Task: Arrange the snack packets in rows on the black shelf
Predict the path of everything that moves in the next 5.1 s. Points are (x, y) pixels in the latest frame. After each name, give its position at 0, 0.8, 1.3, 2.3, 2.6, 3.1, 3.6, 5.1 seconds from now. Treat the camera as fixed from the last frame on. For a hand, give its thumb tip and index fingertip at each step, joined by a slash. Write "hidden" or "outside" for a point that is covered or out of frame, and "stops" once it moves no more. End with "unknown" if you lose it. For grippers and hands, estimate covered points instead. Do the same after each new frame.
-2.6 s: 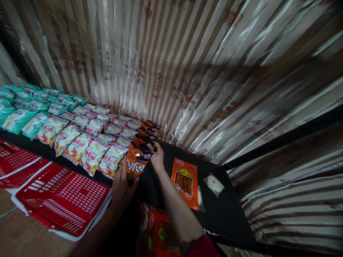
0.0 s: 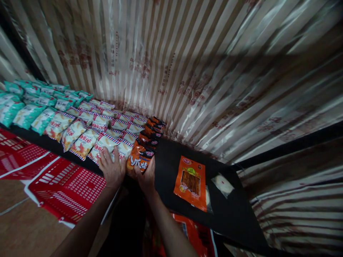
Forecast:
flat orange spicy strip packet: (191, 183) (191, 183) (191, 183) (191, 181) (190, 181) (188, 181) (188, 178) (170, 149)

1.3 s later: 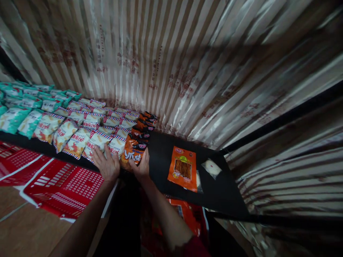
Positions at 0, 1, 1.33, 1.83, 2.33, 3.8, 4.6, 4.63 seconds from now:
flat orange spicy strip packet: (183, 168) (185, 169) (185, 169) (184, 169) (183, 166) (165, 141) (163, 139) (163, 139)
left hand: (116, 154)/(105, 145) (162, 186)/(166, 176) (170, 179)/(174, 174) (174, 172)/(176, 169) (171, 166)/(174, 163) unknown
right hand: (131, 160)/(145, 147) (188, 171)/(192, 162) (197, 174)/(200, 167) (195, 173)/(198, 164) (196, 170)/(199, 161) (173, 145)/(175, 137) (171, 143)/(173, 136) (171, 143)/(172, 136)

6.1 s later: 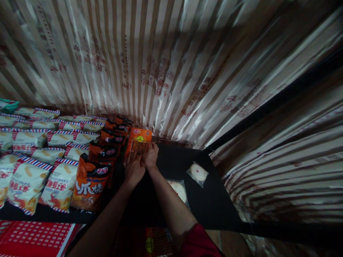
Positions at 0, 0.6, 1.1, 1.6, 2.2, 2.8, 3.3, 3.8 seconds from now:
left hand: (141, 162)/(142, 157) (141, 161)/(142, 156) (141, 161)/(142, 157) (141, 162)/(142, 158) (140, 164)/(144, 156) (144, 185)/(149, 171) (142, 221)/(149, 200) outside/(147, 251)
right hand: (148, 149)/(146, 142) (148, 149)/(146, 142) (148, 149)/(146, 143) (147, 148)/(145, 143) (147, 149)/(144, 145) (152, 166)/(147, 159) (153, 193)/(146, 181) (146, 247)/(137, 234)

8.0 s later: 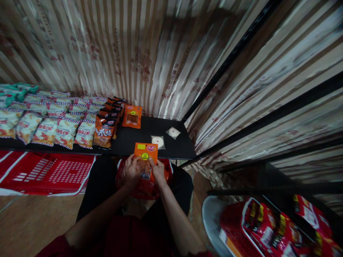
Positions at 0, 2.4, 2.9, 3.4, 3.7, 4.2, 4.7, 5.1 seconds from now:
flat orange spicy strip packet: (145, 162) (132, 160) (133, 158) (132, 154) (132, 152) (133, 145) (133, 139) (134, 136)
left hand: (136, 165)/(140, 158) (128, 159)/(130, 160) (130, 158)/(131, 158) (127, 154)/(126, 152) (126, 152)/(126, 149) (126, 146)/(126, 141) (126, 140)/(125, 134) (128, 136)/(124, 132)
right hand: (150, 158)/(147, 159) (143, 163)/(144, 163) (141, 160)/(144, 166) (141, 154)/(140, 155) (141, 151)/(140, 151) (141, 144)/(140, 143) (141, 138)/(140, 137) (141, 135)/(140, 134)

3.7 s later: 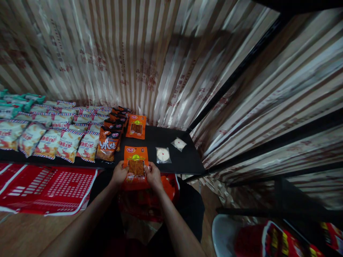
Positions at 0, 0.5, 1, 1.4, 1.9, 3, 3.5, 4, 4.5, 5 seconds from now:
flat orange spicy strip packet: (136, 166) (136, 159) (137, 151) (138, 148) (137, 144) (137, 136) (138, 132) stops
left hand: (130, 166)/(129, 163) (129, 160)/(129, 154) (130, 153)/(128, 146) (131, 149)/(128, 144) (132, 145)/(129, 141) (134, 137)/(133, 134) (135, 133)/(133, 131) stops
right hand: (145, 166)/(144, 165) (145, 158)/(144, 156) (145, 151)/(144, 150) (146, 147)/(144, 146) (144, 143)/(145, 141) (144, 136)/(144, 133) (144, 133)/(144, 130) stops

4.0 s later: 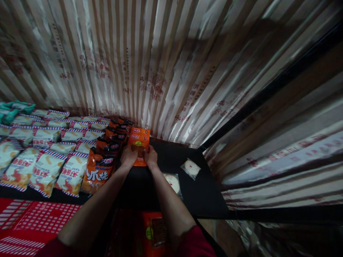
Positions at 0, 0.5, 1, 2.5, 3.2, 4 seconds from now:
left hand: (134, 151)/(133, 146) (134, 150)/(132, 146) (134, 152)/(132, 146) (134, 152)/(131, 145) (134, 154)/(133, 147) (136, 164)/(139, 157)
right hand: (146, 150)/(147, 146) (146, 149)/(147, 145) (145, 150)/(147, 145) (145, 150)/(147, 148) (145, 151)/(147, 147) (144, 160)/(144, 156)

